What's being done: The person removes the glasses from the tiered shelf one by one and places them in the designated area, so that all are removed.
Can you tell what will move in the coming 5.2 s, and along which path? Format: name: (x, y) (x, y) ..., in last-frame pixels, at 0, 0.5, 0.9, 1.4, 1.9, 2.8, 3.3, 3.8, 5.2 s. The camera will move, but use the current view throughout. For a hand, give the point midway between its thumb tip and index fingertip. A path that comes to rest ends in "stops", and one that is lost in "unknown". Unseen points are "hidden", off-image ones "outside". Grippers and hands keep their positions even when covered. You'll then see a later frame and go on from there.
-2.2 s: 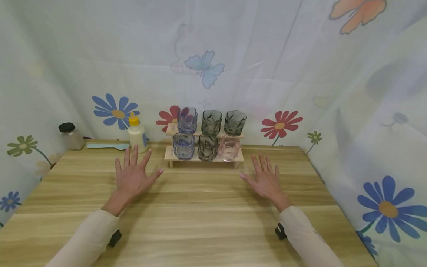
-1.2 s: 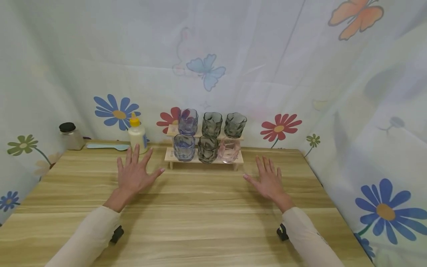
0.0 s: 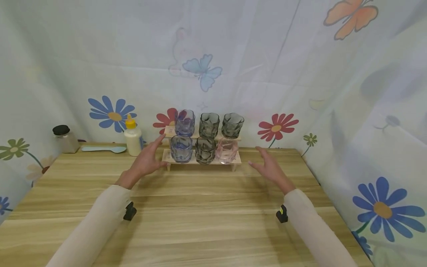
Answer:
smoky gray faceted glass: (232, 125) (232, 125) (232, 125) (232, 125) (232, 125) (232, 125) (233, 124) (235, 123) (252, 141)
right hand: (247, 153) (244, 139) (239, 131) (230, 124) (225, 121) (224, 122) (225, 121) (228, 119) (244, 137)

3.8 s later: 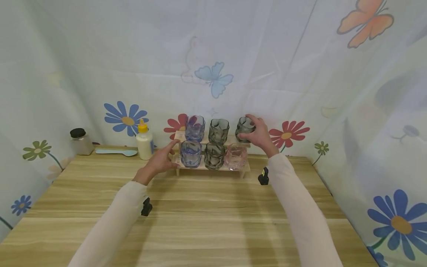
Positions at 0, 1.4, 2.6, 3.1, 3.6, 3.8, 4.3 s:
smoky gray faceted glass: (245, 128) (261, 147) (266, 170) (265, 178) (264, 182) stops
right hand: (238, 125) (253, 143) (258, 166) (255, 173) (255, 177) stops

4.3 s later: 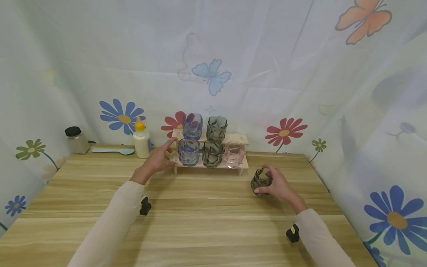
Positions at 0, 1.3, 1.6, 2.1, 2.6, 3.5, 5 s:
right hand: (253, 176) (241, 138) (235, 133) (225, 128) (215, 127) (208, 126) (211, 123)

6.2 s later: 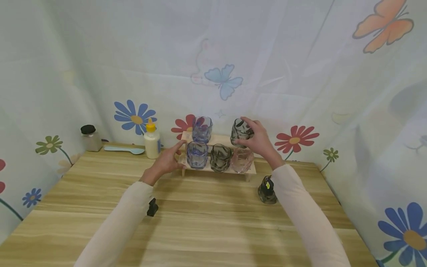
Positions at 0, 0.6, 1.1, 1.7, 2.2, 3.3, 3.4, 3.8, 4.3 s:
smoky gray faceted glass: (242, 132) (249, 138) (259, 146) (270, 155) (281, 163) (299, 178) (299, 180) (297, 185) (293, 188)
right hand: (233, 129) (240, 135) (250, 144) (263, 153) (272, 160) (291, 173) (291, 175) (288, 179) (285, 183)

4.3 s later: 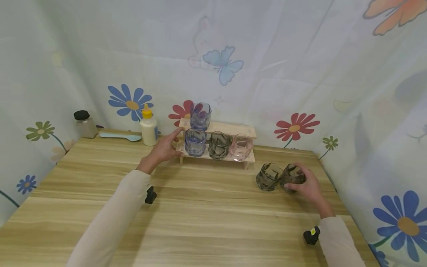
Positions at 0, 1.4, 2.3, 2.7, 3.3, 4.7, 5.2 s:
right hand: (284, 172) (287, 167) (256, 137) (243, 130) (225, 122) (197, 115) (193, 114)

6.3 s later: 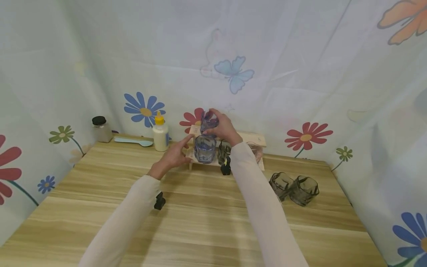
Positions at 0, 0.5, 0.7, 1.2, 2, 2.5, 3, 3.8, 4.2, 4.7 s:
blue-violet faceted glass: (209, 122) (209, 123) (211, 123) (214, 123) (226, 125) (235, 128) (246, 133) (271, 147) (284, 153) (298, 161)
right hand: (203, 121) (203, 121) (203, 121) (208, 120) (219, 122) (228, 125) (239, 130) (264, 144) (275, 149) (289, 155)

